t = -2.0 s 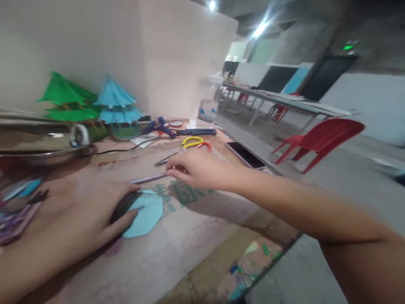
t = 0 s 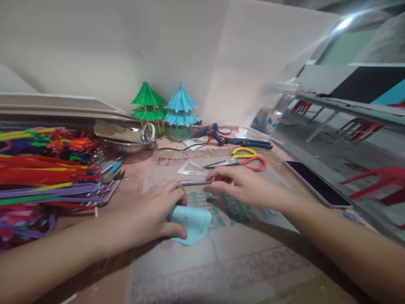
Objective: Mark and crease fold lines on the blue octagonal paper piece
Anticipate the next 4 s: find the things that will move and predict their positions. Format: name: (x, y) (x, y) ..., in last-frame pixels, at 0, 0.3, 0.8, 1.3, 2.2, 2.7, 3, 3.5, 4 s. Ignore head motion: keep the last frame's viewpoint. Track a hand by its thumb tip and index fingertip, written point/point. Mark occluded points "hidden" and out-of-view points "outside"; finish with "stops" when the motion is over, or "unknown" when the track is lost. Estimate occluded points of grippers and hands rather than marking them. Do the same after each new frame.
light blue octagonal paper: (190, 223) (191, 211) (191, 205) (191, 211) stops
blue and clear pen: (111, 171) (111, 171) (111, 171) (124, 164) (154, 150) (235, 235) (230, 162) (225, 162) (245, 172)
left hand: (181, 230)/(182, 212) (183, 211)/(195, 181) (176, 197)/(188, 180) (130, 170)/(122, 174) (159, 156)/(159, 153) (193, 194)/(191, 200) (178, 188)/(175, 188) (184, 210)/(189, 193) (191, 218)/(199, 204)
right hand: (209, 184)/(206, 186) (198, 206)/(188, 183) (201, 199)/(191, 185) (209, 187)/(206, 184) (214, 180)/(201, 175) (203, 210)/(185, 199) (223, 183)/(211, 183) (216, 183)/(213, 185) (233, 156)/(214, 176)

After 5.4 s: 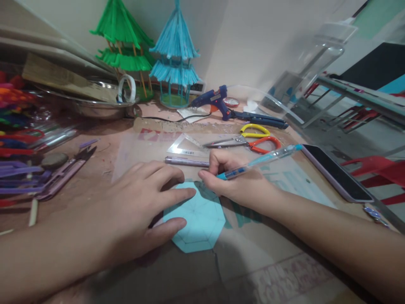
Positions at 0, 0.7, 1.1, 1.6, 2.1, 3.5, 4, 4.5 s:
light blue octagonal paper: (194, 216) (194, 216) (194, 216) (197, 214) (204, 217) stops
blue and clear pen: (256, 163) (255, 163) (254, 164) (264, 155) (256, 162) (246, 161) stops
right hand: (197, 174)/(217, 178) (195, 175)/(215, 178) (197, 174)/(215, 178) (210, 146)/(218, 162) (206, 172)/(217, 174) (204, 175)/(214, 178) stops

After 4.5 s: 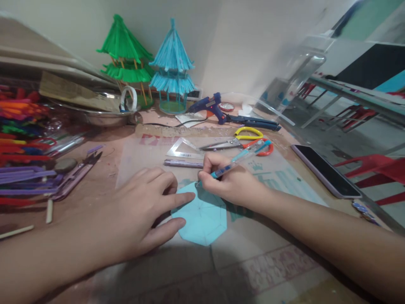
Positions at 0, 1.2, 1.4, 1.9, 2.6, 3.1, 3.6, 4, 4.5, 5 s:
light blue octagonal paper: (199, 213) (199, 215) (199, 213) (195, 207) (190, 208) (189, 206) (193, 211) stops
blue and clear pen: (236, 161) (234, 176) (252, 161) (241, 179) (240, 177) (247, 177) (237, 164) (233, 165) (233, 165) (230, 165)
left hand: (181, 215)/(193, 204) (184, 193)/(176, 200) (180, 200)/(172, 205) (177, 226)/(176, 212) (178, 230)/(183, 190) (181, 220)/(175, 200) (185, 225)/(186, 201) (183, 224)/(188, 201) (183, 224)/(187, 202) (181, 227)/(185, 203)
right hand: (200, 175)/(209, 178) (190, 200)/(197, 188) (204, 169)/(203, 170) (205, 169)/(193, 164) (205, 164)/(197, 156) (206, 164)/(195, 160) (200, 174)/(208, 177) (199, 175)/(206, 180) stops

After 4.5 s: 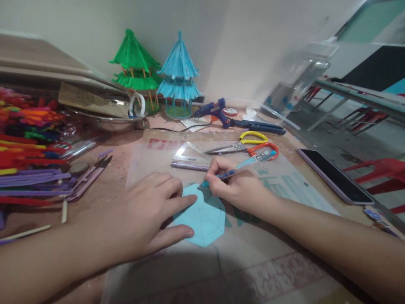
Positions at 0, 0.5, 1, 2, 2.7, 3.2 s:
blue and clear pen: (239, 169) (236, 170) (235, 169) (254, 177) (256, 180) (241, 170)
left hand: (190, 227)/(194, 205) (188, 230)/(192, 206) (188, 228)/(192, 206) (185, 226)/(170, 219) (179, 207)/(178, 202) (188, 215)/(197, 208)
right hand: (207, 178)/(213, 183) (205, 178)/(211, 184) (203, 179)/(211, 184) (211, 165)/(206, 163) (212, 171)/(205, 170) (204, 180)/(210, 182)

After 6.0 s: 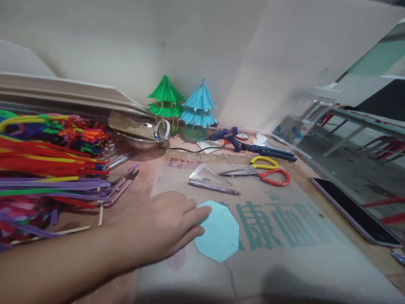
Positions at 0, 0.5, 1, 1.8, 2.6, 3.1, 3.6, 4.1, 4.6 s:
light blue octagonal paper: (216, 231) (218, 229) (218, 229) (221, 227) (218, 223) stops
blue and clear pen: hidden hidden (339, 245) (271, 216) (277, 205) (299, 199) (248, 185) stops
left hand: (204, 225)/(202, 217) (203, 229)/(187, 226) (208, 236)/(184, 234) (209, 253)/(184, 229) (203, 232)/(202, 216) (203, 229)/(201, 217) (203, 232)/(201, 218) stops

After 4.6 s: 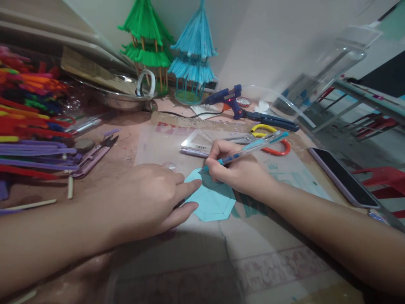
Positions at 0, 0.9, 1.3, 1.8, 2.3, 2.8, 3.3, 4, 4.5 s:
blue and clear pen: (246, 151) (244, 151) (243, 152) (243, 151) (252, 147) (228, 183) (239, 182) (248, 157) (247, 156)
right hand: (206, 163)/(214, 166) (204, 163)/(212, 165) (205, 163)/(213, 165) (205, 162)/(213, 165) (207, 150)/(214, 157) (204, 169)/(199, 173) (211, 170)/(208, 164) (200, 160)/(216, 164) (203, 159)/(215, 164)

